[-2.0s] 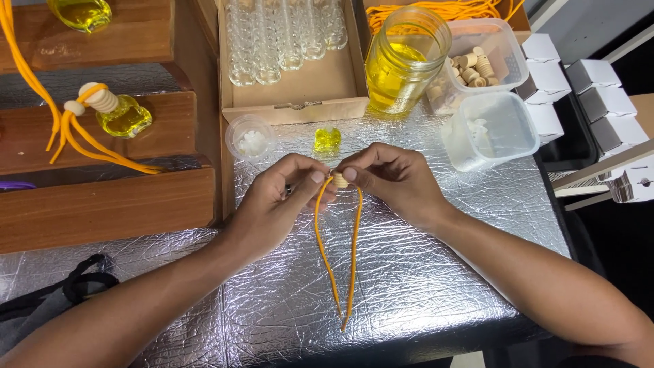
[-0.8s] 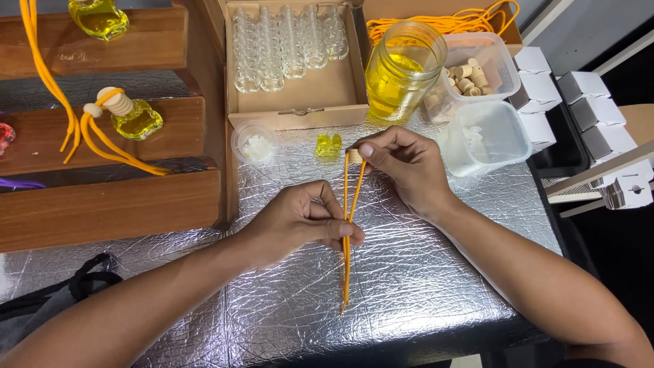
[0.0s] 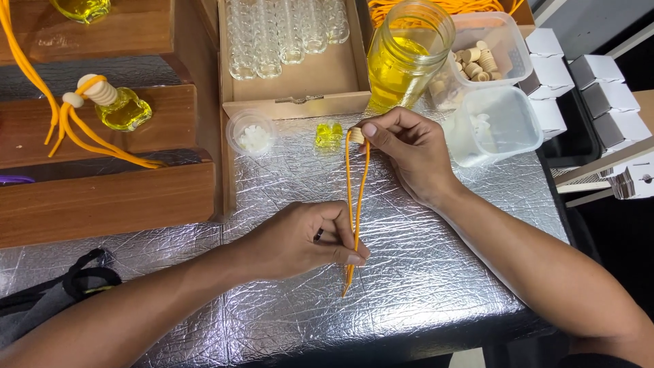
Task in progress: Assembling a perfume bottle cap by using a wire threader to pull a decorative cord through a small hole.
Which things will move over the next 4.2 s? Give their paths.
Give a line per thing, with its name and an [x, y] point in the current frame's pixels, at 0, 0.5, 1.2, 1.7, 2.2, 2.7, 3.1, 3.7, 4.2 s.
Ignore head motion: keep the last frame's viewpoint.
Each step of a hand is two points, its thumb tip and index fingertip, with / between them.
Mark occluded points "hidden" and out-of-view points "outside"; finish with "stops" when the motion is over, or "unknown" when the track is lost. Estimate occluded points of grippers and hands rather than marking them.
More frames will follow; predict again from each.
ribbed wooden bottle cap: [358, 135] [346, 180] [342, 174] [342, 171] [342, 170] [343, 168] [343, 168] [345, 185] [346, 173]
orange cord: [361, 194] [373, 223] [371, 223] [370, 221] [371, 220] [370, 218] [370, 218] [371, 229] [354, 225]
left hand: [359, 259]/[351, 249] [312, 175]/[295, 166] [317, 176]/[324, 168] [325, 183]/[334, 168] [323, 183]/[334, 167] [324, 184]/[334, 166] [323, 185]/[333, 165] [331, 188]/[369, 188] [336, 200]/[360, 183]
right hand: [363, 128]/[363, 129] [351, 169]/[349, 169] [349, 169]/[346, 167] [352, 164]/[347, 160] [352, 163]/[345, 158] [352, 163]/[345, 158] [350, 163]/[345, 158] [350, 176]/[345, 171] [353, 166]/[349, 162]

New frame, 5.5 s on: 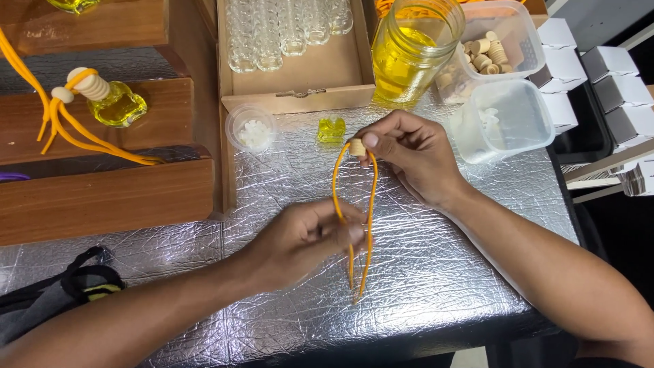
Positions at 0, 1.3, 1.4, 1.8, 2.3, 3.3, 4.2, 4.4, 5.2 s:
ribbed wooden bottle cap: [357, 147] [345, 167] [346, 167] [345, 185] [358, 153] [363, 131] [360, 137] [357, 140] [356, 141]
orange cord: [371, 202] [366, 216] [366, 216] [365, 230] [358, 205] [365, 193] [378, 191] [378, 194] [376, 197]
small glass bottle of yellow perfume: [331, 130] [331, 130] [331, 130] [331, 130] [331, 130] [331, 130] [331, 130] [334, 130] [359, 179]
left hand: [356, 233]/[369, 229] [329, 182]/[339, 165] [328, 182]/[338, 164] [312, 173]/[353, 163] [351, 227]/[375, 234] [364, 269]/[365, 266] [326, 181]/[340, 153] [325, 180]/[340, 151] [356, 227]/[360, 201]
right hand: [364, 139]/[361, 136] [353, 159]/[348, 157] [354, 159]/[348, 156] [350, 175]/[345, 171] [364, 143]/[359, 138] [370, 122]/[369, 120] [371, 132]/[368, 127] [368, 135]/[367, 132] [362, 134]/[361, 131]

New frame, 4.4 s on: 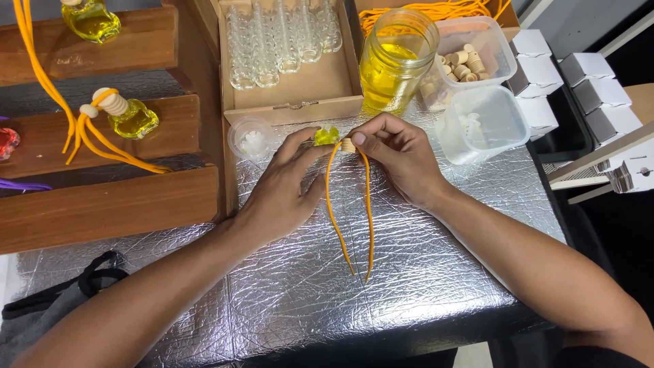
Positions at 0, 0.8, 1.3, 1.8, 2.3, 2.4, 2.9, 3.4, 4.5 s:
ribbed wooden bottle cap: [347, 145] [346, 146] [342, 154] [336, 161] [332, 169] [334, 166] stops
orange cord: [369, 194] [367, 197] [363, 202] [358, 206] stops
small glass bottle of yellow perfume: [326, 137] [348, 178] [341, 182] [332, 180] stops
left hand: [320, 183]/[332, 156] [346, 222]/[349, 198] [333, 201]/[328, 192] [332, 194]/[332, 170] [333, 191]/[337, 175] [332, 193]/[336, 177] [320, 182]/[336, 174] [320, 187]/[329, 165] [326, 186]/[330, 173]
right hand: [357, 140]/[356, 138] [352, 140]/[351, 137] [346, 148]/[343, 143] [344, 160]/[336, 149] [339, 172]/[332, 156] [342, 170]/[334, 156] stops

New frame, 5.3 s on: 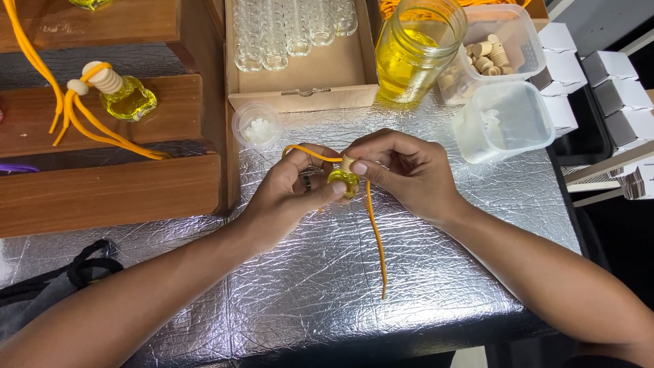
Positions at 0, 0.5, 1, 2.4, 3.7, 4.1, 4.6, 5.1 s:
ribbed wooden bottle cap: [348, 164] [349, 163] [352, 159] [354, 164] [352, 165] [355, 159] [356, 132] [355, 131]
orange cord: [371, 211] [371, 210] [374, 206] [374, 214] [374, 216] [375, 211] [369, 187] [369, 179]
small glass bottle of yellow perfume: [343, 182] [343, 181] [348, 179] [348, 184] [342, 184] [344, 176] [349, 147] [349, 148]
left hand: [346, 189]/[342, 161] [336, 173]/[340, 163] [339, 180]/[349, 174] [336, 185]/[341, 181] [329, 186]/[331, 184] [332, 184]/[333, 176] [321, 195]/[343, 199] [299, 210]/[308, 213]
right hand: [355, 169]/[349, 152] [357, 167]/[351, 151] [361, 163]/[356, 146] [357, 166]/[345, 160] [350, 178]/[344, 160] [358, 168]/[351, 150] [365, 138]/[351, 116] [384, 231]/[380, 223]

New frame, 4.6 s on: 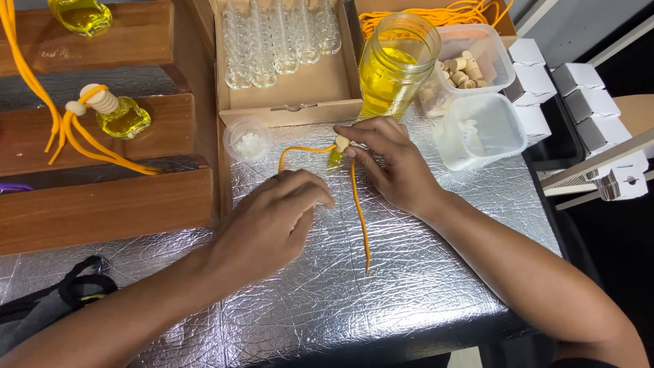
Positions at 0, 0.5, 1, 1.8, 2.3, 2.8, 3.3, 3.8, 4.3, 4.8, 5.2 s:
orange cord: [356, 194] [354, 187] [342, 182] [324, 186] [333, 201] [334, 205] [342, 208] [341, 208] [340, 205] [340, 203] [340, 199]
left hand: [309, 204]/[330, 207] [289, 220]/[297, 222] [310, 186]/[324, 178] [323, 185]/[329, 187] [327, 199]/[336, 201] [326, 201]/[337, 205] [332, 203]/[342, 205] [332, 203]/[339, 210] [332, 206]/[338, 213] [336, 206]/[339, 213] [336, 203]/[335, 216]
right hand: [350, 148]/[336, 128] [371, 236]/[366, 229] [351, 189]/[348, 181] [337, 203]/[339, 199] [336, 196]/[328, 181] [337, 195]/[331, 190] [342, 193]/[341, 192] [340, 193]/[341, 194] [343, 192]/[345, 195] [347, 189]/[350, 192] [346, 188]/[342, 185]

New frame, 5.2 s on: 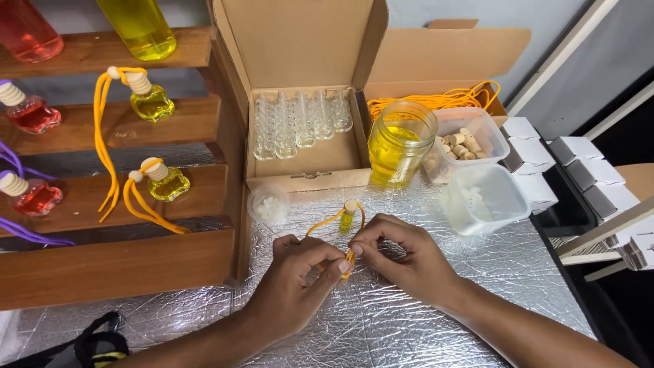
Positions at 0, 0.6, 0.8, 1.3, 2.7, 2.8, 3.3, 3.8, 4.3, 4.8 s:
orange cord: [349, 262] [348, 256] [349, 262] [345, 256] [345, 258] [345, 259] [348, 259] [353, 250] [354, 248] [350, 244]
left hand: [346, 265]/[345, 280] [345, 263]/[344, 277] [346, 264]/[344, 278] [342, 257]/[342, 270] [339, 265]/[346, 270] [340, 265]/[347, 268] [337, 264]/[345, 264] [343, 269]/[347, 270] [342, 262]/[348, 264] [336, 255]/[343, 265]
right hand: [356, 251]/[352, 249] [354, 248]/[350, 252] [353, 253]/[353, 258] [355, 253]/[347, 242] [351, 250]/[344, 248] [351, 249]/[346, 249] [363, 237]/[352, 234] [486, 139]/[497, 148] [438, 142]/[434, 147] [440, 132]/[469, 144]

